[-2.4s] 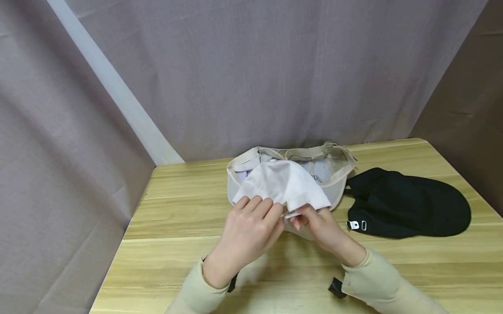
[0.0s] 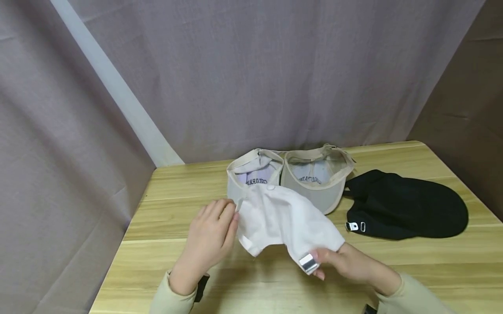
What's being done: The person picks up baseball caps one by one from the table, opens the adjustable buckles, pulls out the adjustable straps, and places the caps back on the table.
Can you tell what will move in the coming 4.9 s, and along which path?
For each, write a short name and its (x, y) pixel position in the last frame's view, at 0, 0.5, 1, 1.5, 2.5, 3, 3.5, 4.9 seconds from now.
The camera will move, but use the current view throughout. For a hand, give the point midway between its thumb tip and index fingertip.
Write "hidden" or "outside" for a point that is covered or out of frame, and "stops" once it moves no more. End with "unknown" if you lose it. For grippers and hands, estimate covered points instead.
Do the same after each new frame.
white Colorado baseball cap: (284, 222) (301, 267) (298, 265) (297, 266) (222, 251) (181, 209) (178, 191) (194, 184)
left hand: (245, 212) (269, 264) (281, 312) (283, 290) (238, 264) (200, 213) (197, 192) (246, 174)

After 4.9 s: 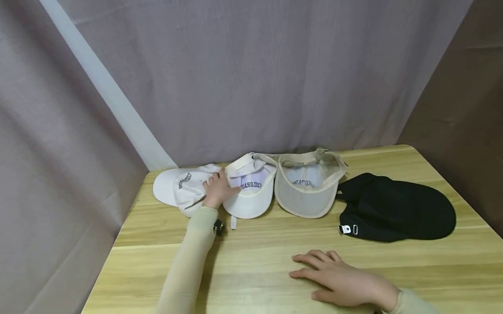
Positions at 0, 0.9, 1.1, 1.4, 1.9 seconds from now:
left hand: (240, 177) (244, 183) (245, 182) (244, 173) (236, 166)
right hand: (307, 283) (307, 283) (307, 282) (308, 283) (303, 258)

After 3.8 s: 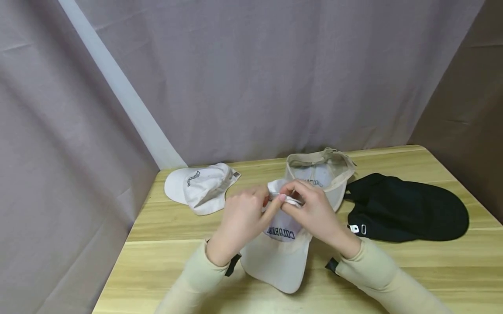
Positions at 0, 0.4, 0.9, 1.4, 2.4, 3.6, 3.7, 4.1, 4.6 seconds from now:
white Colorado cap with lilac lining: (277, 237) (276, 242) (274, 241) (276, 245) (278, 255) (281, 261) stops
left hand: (282, 202) (275, 203) (278, 201) (277, 204) (278, 208) (281, 219) (280, 218) (286, 219) (281, 220)
right hand: (288, 199) (287, 202) (289, 200) (285, 198) (282, 205) (294, 215) stops

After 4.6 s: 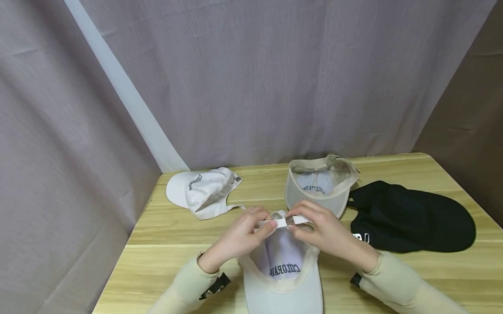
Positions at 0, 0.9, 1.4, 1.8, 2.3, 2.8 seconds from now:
white Colorado cap with lilac lining: (283, 267) (284, 266) (284, 265) (285, 268) (285, 268) (286, 253)
left hand: (283, 226) (261, 226) (257, 225) (256, 234) (262, 240) (268, 221)
right hand: (296, 223) (311, 222) (311, 229) (315, 242) (313, 239) (307, 215)

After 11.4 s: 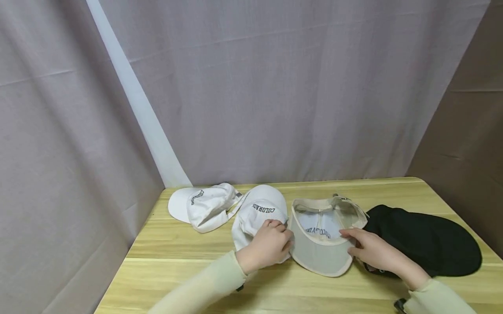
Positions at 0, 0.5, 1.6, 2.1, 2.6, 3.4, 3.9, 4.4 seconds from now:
beige baseball cap: (325, 235) (319, 273) (320, 271) (323, 256) (322, 256) (318, 264) stops
left hand: (298, 240) (290, 291) (326, 230) (319, 207) (323, 213) (325, 224) (326, 229) (326, 230)
right hand: (349, 239) (352, 281) (343, 231) (348, 210) (345, 209) (331, 218) (334, 216) (336, 214)

